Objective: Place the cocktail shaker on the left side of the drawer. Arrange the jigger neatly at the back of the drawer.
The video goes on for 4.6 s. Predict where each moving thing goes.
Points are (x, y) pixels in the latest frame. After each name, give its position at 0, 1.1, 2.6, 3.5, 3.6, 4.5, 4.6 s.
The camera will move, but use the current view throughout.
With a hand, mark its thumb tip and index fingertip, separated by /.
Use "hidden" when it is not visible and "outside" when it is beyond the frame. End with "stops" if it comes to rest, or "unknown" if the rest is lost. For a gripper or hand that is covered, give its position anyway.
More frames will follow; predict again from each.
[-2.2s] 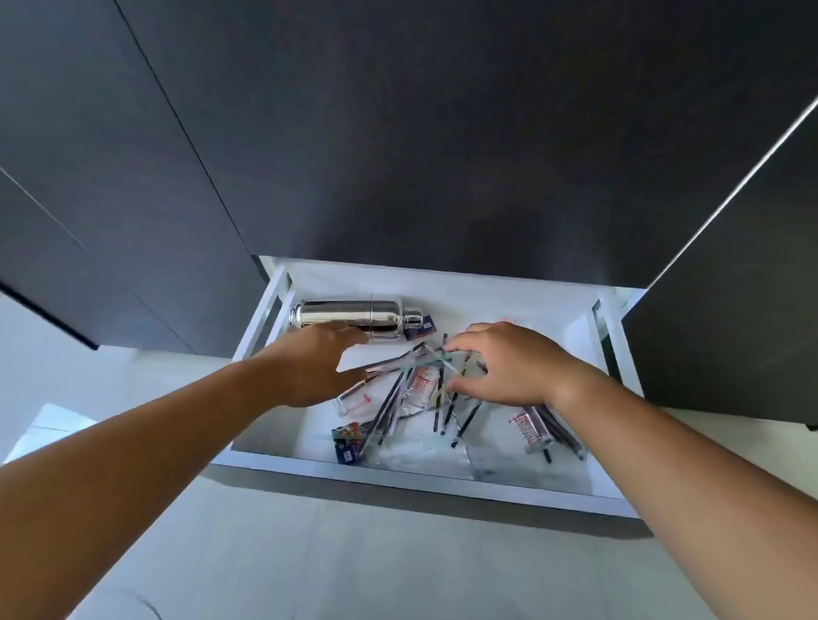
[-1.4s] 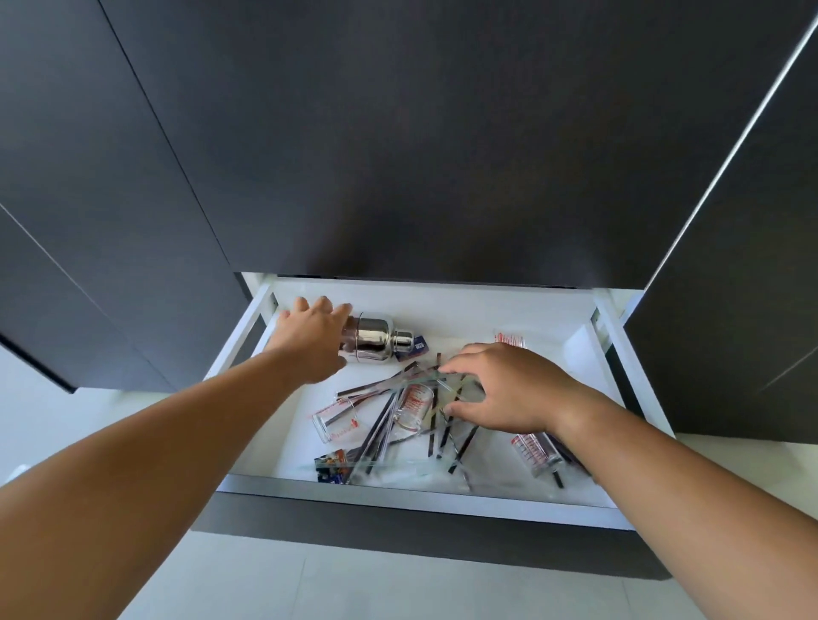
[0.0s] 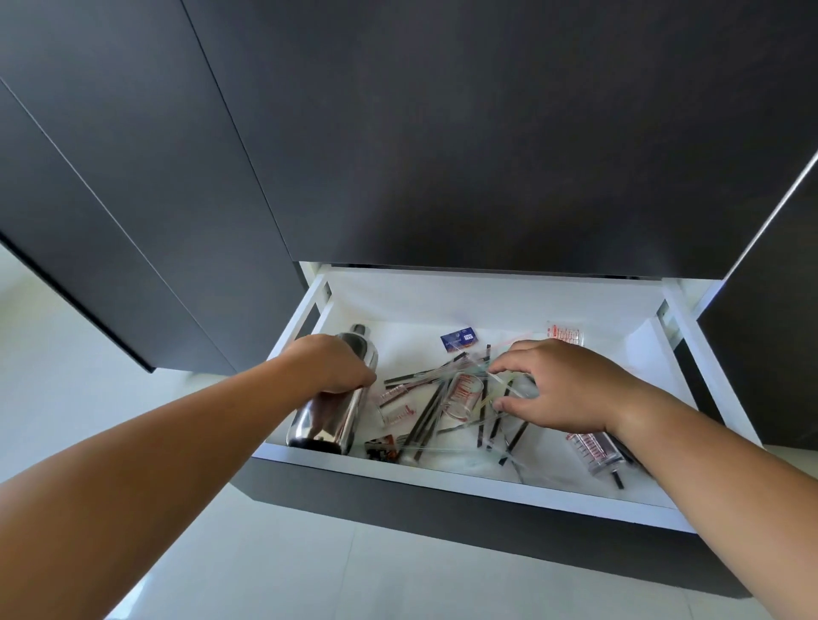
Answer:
clear measuring jigger with red marks: (397, 414) (391, 407) hidden hidden hidden (355, 319) (355, 319)
clear measuring jigger with red marks: (463, 398) (463, 398) (403, 326) (376, 322) stops
clear measuring jigger with red marks: (596, 449) (596, 449) (596, 449) (596, 449) (596, 449) (596, 449) (609, 459)
left hand: (370, 379)/(338, 380) (403, 394)/(387, 370) (346, 311)/(340, 300) (357, 321)/(349, 300) (357, 325)/(347, 303) (592, 440)/(622, 411) (595, 444)/(629, 422)
right hand: (495, 398)/(482, 363) (494, 401)/(482, 378) (390, 327)/(406, 317) (409, 337)/(424, 331) (456, 336)/(464, 335) (575, 350)/(565, 333) (577, 353)/(569, 332)

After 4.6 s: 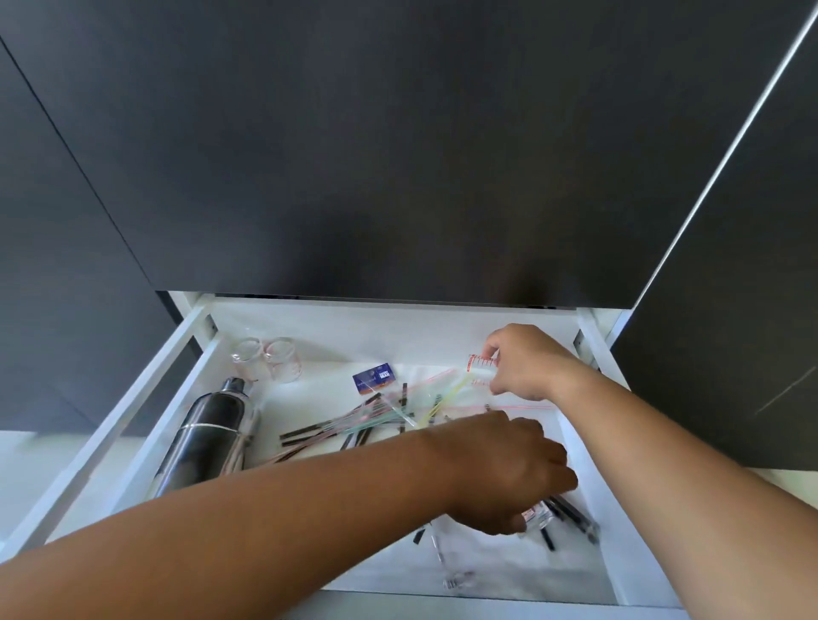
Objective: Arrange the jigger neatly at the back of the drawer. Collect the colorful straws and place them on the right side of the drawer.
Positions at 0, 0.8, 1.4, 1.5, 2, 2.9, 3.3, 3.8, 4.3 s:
clear measuring jigger with red marks: (536, 514) (340, 346) (308, 352) (309, 352) (317, 357) hidden hidden (306, 353) (306, 353)
clear measuring jigger with red marks: (482, 368) (463, 357) (348, 345) (341, 345) (337, 356) stops
bunch of colorful straws: (424, 399) (424, 399) (424, 399) (424, 399) (424, 399) (398, 415) (410, 407) (443, 326) (448, 350)
left hand: (519, 503)/(553, 471) (341, 367)/(341, 328) (315, 366)/(304, 337) (314, 364)/(301, 342) (316, 364)/(299, 338) (344, 342)/(315, 318) (360, 352)/(347, 361) (381, 476)/(373, 445) (393, 388)/(395, 381)
right hand: (498, 390)/(489, 366) (470, 373)/(467, 353) (348, 356)/(353, 329) (337, 356)/(341, 331) (333, 364)/(340, 346) (433, 410)/(388, 404) (421, 405)/(418, 403) (423, 330)/(425, 346) (412, 373)/(415, 386)

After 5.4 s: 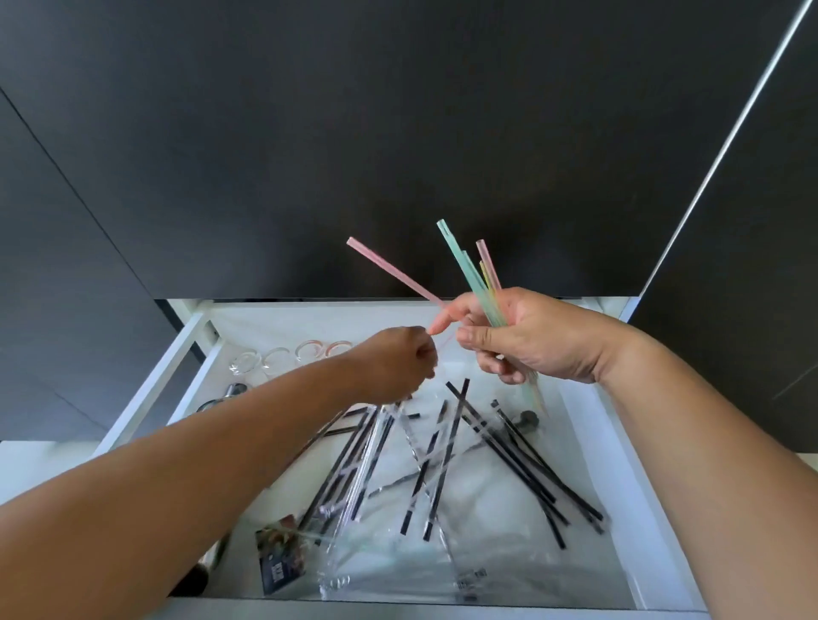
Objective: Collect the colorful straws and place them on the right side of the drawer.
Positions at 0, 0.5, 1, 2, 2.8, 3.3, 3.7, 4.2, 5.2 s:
bunch of colorful straws: (492, 313) (464, 323) (461, 352) (438, 375) (443, 356) (435, 369) (435, 403) (424, 379) (503, 303)
left hand: (433, 352)/(430, 369) (400, 396)/(402, 393) (373, 357)/(369, 348) (397, 324)/(412, 325) (405, 325)/(411, 331) (389, 328)/(390, 257) (395, 392)/(401, 384) (423, 395)/(390, 411) (490, 472)/(470, 451)
right hand: (457, 332)/(434, 328) (445, 349)/(429, 343) (441, 374)/(445, 385) (409, 375)/(406, 401) (422, 338)/(413, 365) (398, 371)/(404, 396) (423, 409)/(431, 416) (438, 315)/(417, 346) (509, 210)/(514, 260)

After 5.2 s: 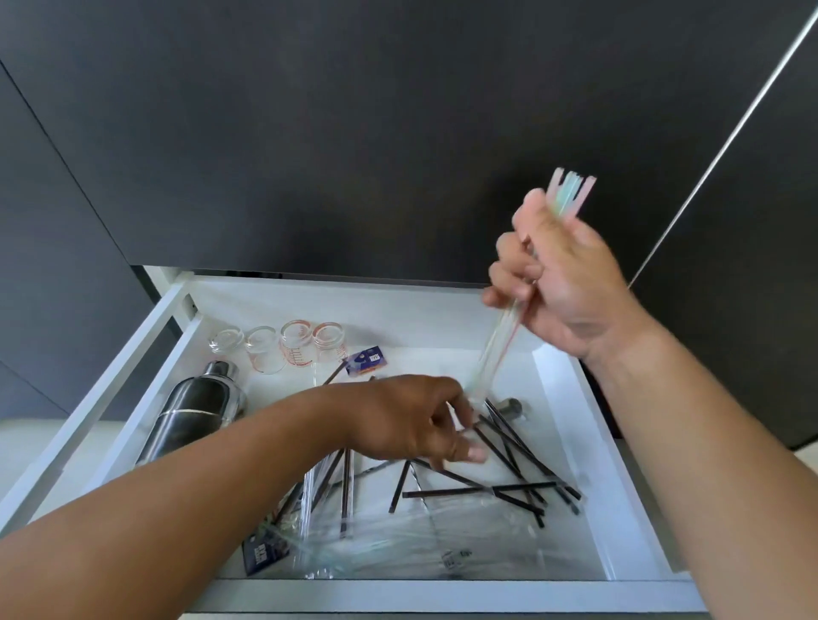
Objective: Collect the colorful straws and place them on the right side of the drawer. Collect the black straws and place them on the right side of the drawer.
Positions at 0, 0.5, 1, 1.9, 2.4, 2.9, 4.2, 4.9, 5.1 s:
bunch of colorful straws: (527, 284) (548, 370) (572, 468) (576, 477) (575, 507) stops
bunch of wrapped black straws: (422, 470) (422, 470) (422, 470) (422, 470) (422, 470) (477, 459) (464, 396) (445, 390) (442, 424)
left hand: (486, 452)/(464, 433) (441, 406)/(431, 396) (444, 411)/(438, 397) (441, 402)/(432, 388) (411, 369)/(407, 370) (365, 357)/(363, 365) (380, 410)/(329, 403) (346, 370)/(340, 375) (355, 357)/(348, 365)
right hand: (522, 196)/(523, 246) (491, 315)/(505, 319) (531, 430)/(540, 414) (575, 417)/(557, 416) (539, 422)/(536, 420) (488, 437)/(491, 441) (437, 380)/(441, 375) (435, 396)/(453, 404) (427, 453)/(447, 443)

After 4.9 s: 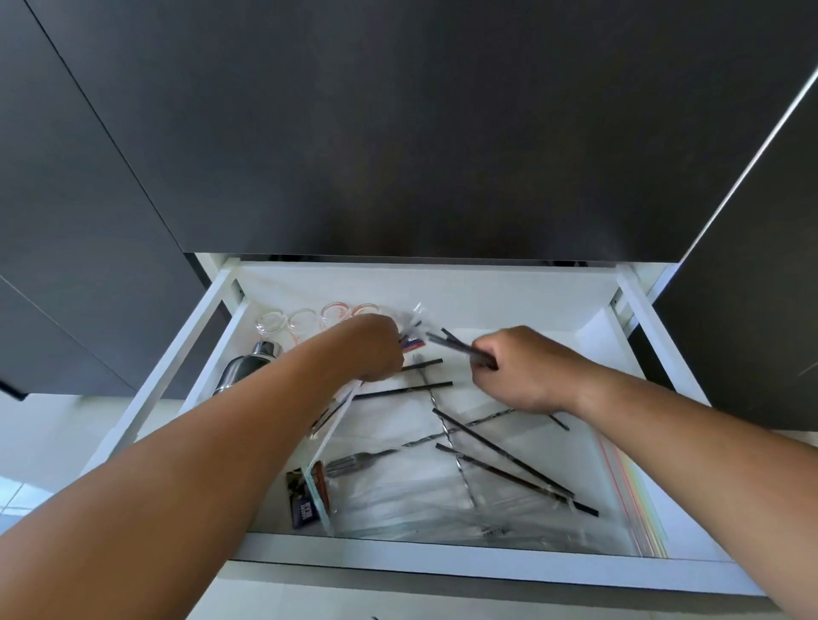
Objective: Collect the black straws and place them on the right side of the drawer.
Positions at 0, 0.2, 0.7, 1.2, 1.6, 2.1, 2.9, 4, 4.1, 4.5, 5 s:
bunch of wrapped black straws: (486, 362) (485, 395) (509, 373) (541, 345) (528, 347) (521, 368) (480, 415) (524, 365) (530, 365) (531, 365) (472, 375)
left hand: (385, 349)/(380, 354) (394, 336)/(387, 345) (412, 340)/(395, 347) (403, 395)/(391, 378) (412, 340)/(405, 338) (399, 341)/(404, 337) (398, 351)/(381, 357) (430, 326)/(430, 331) (432, 320)/(431, 330) (428, 320)/(421, 325) (445, 313)/(458, 333)
right hand: (475, 374)/(493, 382) (467, 431)/(487, 421) (504, 385)/(513, 388) (514, 330)/(517, 332) (506, 352)/(502, 344) (493, 406)/(500, 397) (465, 470)/(489, 448) (495, 414)/(513, 385) (491, 404)/(509, 380) (476, 355)/(497, 367) (432, 356)/(443, 362)

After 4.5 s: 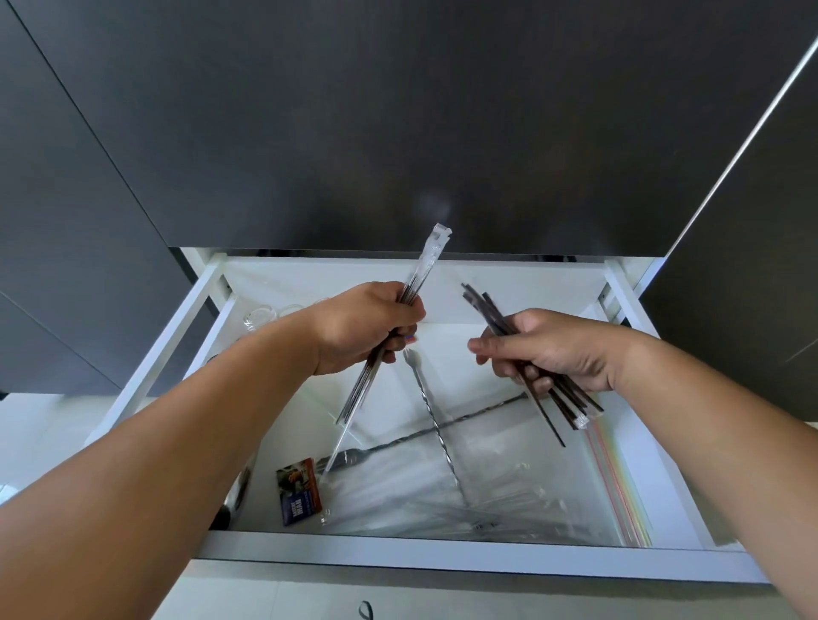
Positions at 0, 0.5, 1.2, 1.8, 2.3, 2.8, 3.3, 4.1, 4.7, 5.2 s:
bunch of wrapped black straws: (521, 358) (462, 369) (489, 365) (463, 354) (465, 362) (483, 363) (425, 371) (400, 332) (480, 307) (555, 354)
left hand: (419, 315)/(412, 320) (436, 307)/(449, 328) (389, 293)/(390, 317) (443, 323)/(473, 330) (445, 339)/(494, 344) (465, 277)/(457, 295) (373, 286)/(382, 290) (363, 265)/(372, 285) (483, 291)/(461, 319) (480, 451)/(502, 411)
right hand: (467, 350)/(488, 361) (423, 351)/(434, 356) (442, 381)/(449, 370) (446, 300)/(443, 323) (428, 321)/(438, 335) (429, 328)/(439, 341) (407, 358)/(414, 386) (441, 302)/(412, 365) (480, 329)/(489, 340) (559, 360)/(564, 378)

